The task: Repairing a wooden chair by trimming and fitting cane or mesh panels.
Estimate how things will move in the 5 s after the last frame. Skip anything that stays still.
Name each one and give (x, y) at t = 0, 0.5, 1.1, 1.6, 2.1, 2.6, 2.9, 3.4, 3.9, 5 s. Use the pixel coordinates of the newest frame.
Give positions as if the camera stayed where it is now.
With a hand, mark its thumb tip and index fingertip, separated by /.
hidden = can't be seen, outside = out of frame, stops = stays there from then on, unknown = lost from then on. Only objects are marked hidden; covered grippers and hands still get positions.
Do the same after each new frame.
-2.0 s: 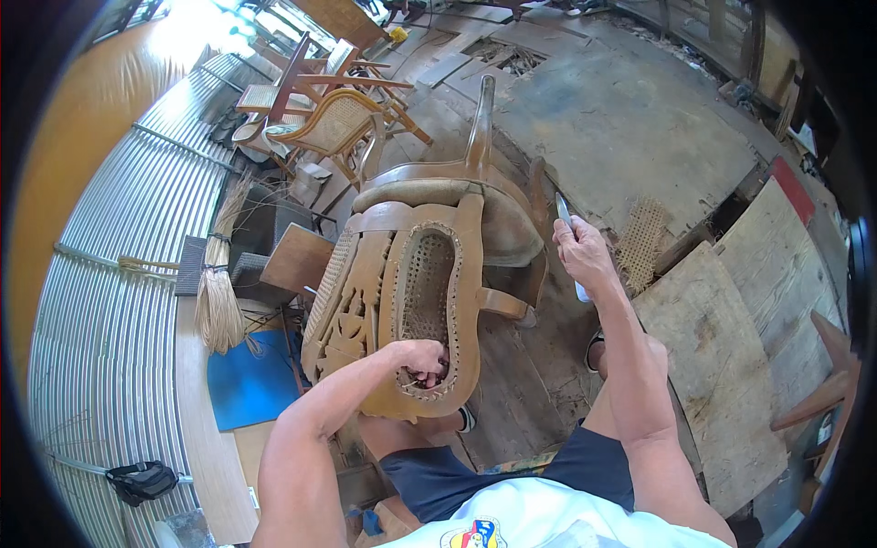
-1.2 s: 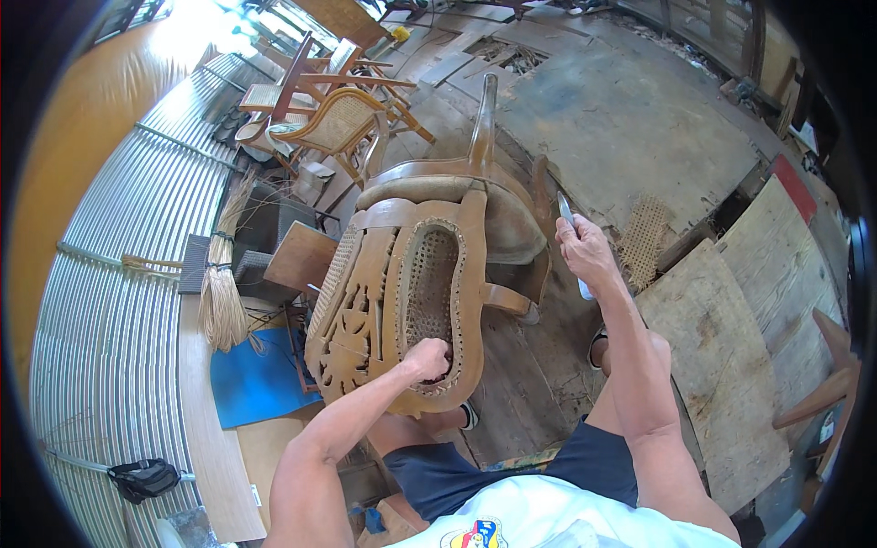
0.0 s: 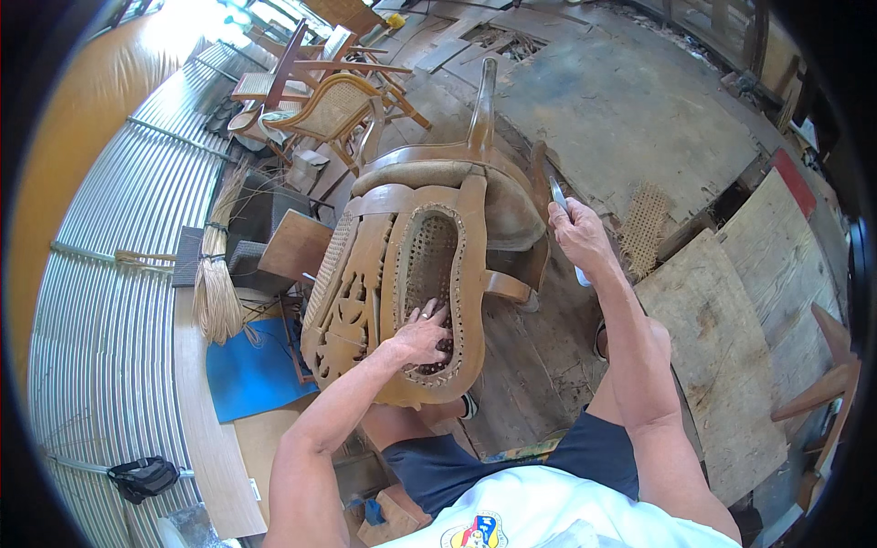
left hand: (439, 357)/(446, 338) (439, 356)/(448, 335) (434, 352)/(437, 339) (438, 360)/(444, 367) (435, 358)/(438, 361) (440, 358)/(447, 359) (441, 342)/(446, 337) (444, 316)/(445, 308) (444, 282)/(467, 285) (445, 246)/(463, 250)

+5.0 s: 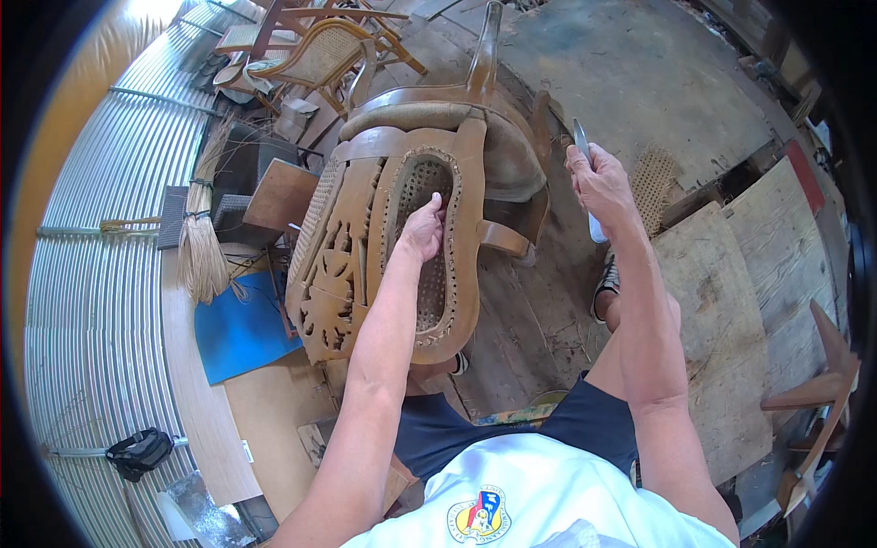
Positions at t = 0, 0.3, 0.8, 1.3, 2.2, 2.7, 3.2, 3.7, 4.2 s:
knife with a pale blue handle: (588, 178) (587, 182) (587, 182) (575, 190) (585, 188) (557, 199) (568, 201) (573, 203) (596, 198)
left hand: (439, 194)/(459, 198) (449, 192)/(465, 196) (453, 193)/(459, 196) (462, 192)/(463, 192) (452, 198)/(455, 190) (445, 194)/(444, 190) (457, 201)/(458, 190) (449, 210)/(455, 203) (444, 200)/(448, 192)
right hand: (570, 150)/(570, 170) (569, 154)/(570, 174) (569, 156)/(572, 178) (555, 168)/(560, 186) (566, 161)/(570, 183) (540, 168)/(535, 182) (565, 146)/(554, 165) (570, 146)/(558, 167) (595, 140)/(580, 158)

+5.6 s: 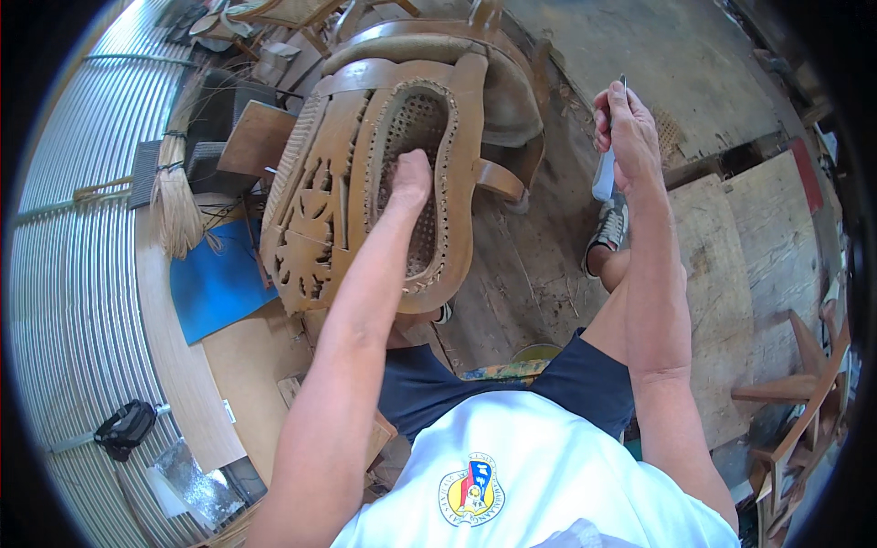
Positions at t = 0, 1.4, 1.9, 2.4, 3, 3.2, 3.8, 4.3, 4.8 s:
left hand: (418, 165)/(418, 167) (413, 251)/(411, 239) (416, 258)/(423, 247) (416, 253)/(418, 243) (461, 282)/(428, 251) (463, 295)/(430, 253) (423, 225)/(393, 211) (426, 194)/(378, 202) (424, 193)/(379, 184)
right hand: (613, 85)/(598, 102) (611, 83)/(596, 105) (609, 83)/(595, 105) (602, 79)/(589, 102) (600, 81)/(589, 103) (591, 83)/(580, 105) (585, 85)/(574, 108) (606, 84)/(592, 106) (594, 89)/(583, 112)

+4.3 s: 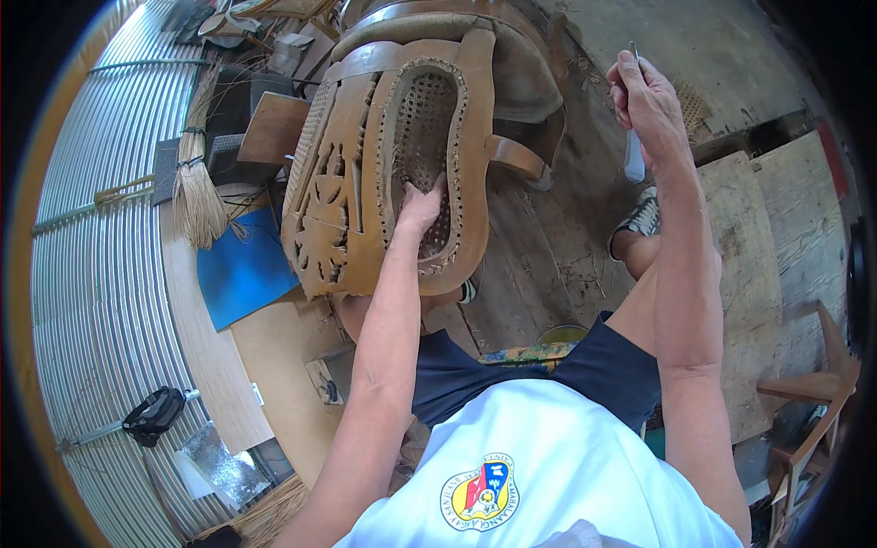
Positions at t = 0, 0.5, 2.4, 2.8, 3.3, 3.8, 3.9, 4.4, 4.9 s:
left hand: (448, 173)/(402, 182) (446, 172)/(401, 164) (404, 139)/(389, 143) (401, 138)/(390, 142) (400, 136)/(386, 141) (391, 137)/(388, 138) (389, 144)/(390, 143) (394, 136)/(391, 133) (405, 128)/(393, 133)
right hand: (623, 55)/(610, 78) (611, 60)/(601, 85) (597, 69)/(592, 97) (604, 68)/(598, 94) (598, 62)/(591, 91) (605, 63)/(597, 90) (602, 59)/(593, 87) (608, 59)/(601, 88) (614, 63)/(608, 91)

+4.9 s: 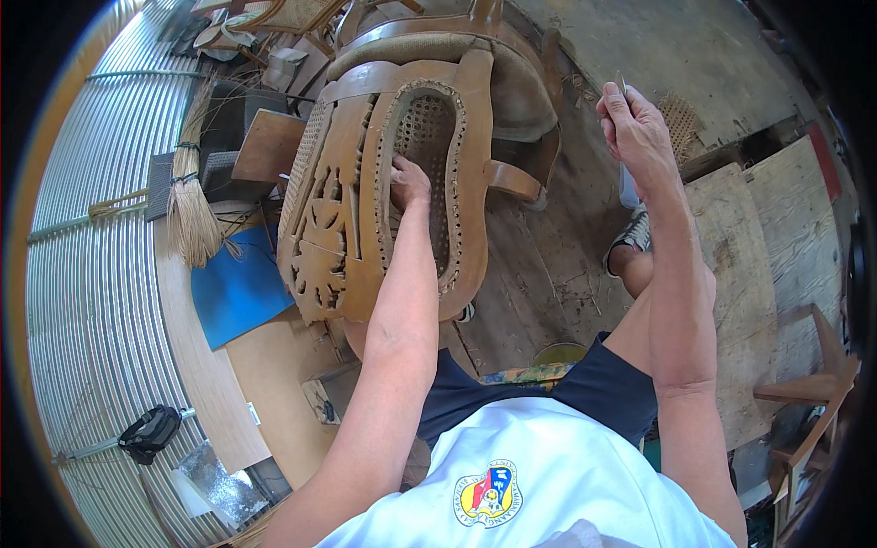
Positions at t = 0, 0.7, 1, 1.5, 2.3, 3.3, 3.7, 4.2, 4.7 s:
knife with a pale blue handle: (626, 144) (610, 140) (615, 138) (616, 138) (625, 142) (606, 135) (623, 136) stops
right hand: (605, 83)/(598, 112) (590, 82)/(587, 111) (597, 84)/(593, 111) (594, 80)/(588, 106) (599, 81)/(593, 107) (581, 81)/(578, 105) (600, 79)/(594, 103) (598, 80)/(595, 105) (597, 94)/(594, 117)

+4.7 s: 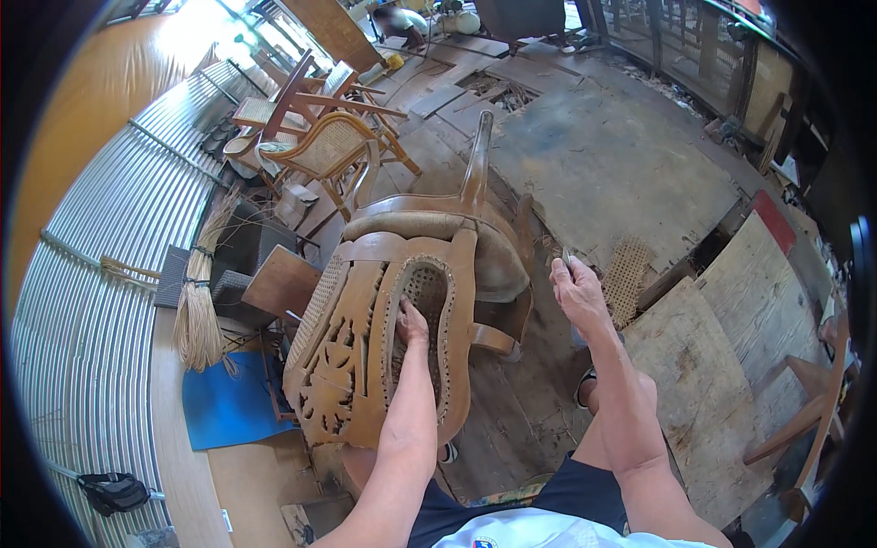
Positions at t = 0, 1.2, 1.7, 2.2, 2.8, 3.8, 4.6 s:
knife with a pale blue handle: (573, 295) (535, 299) (550, 297) (554, 291) (545, 296) (545, 301) (558, 303)
left hand: (398, 293)/(392, 297) (402, 298)/(397, 309) (400, 305)/(400, 306) (398, 297)/(395, 301) (394, 296)/(386, 300) (394, 294)/(382, 297) (406, 295)/(414, 296)
right hand: (551, 261)/(549, 279) (518, 272)/(521, 286) (529, 266)/(530, 281) (532, 259)/(532, 275) (524, 266)/(525, 281) (522, 269)/(525, 285) (538, 269)/(538, 287)

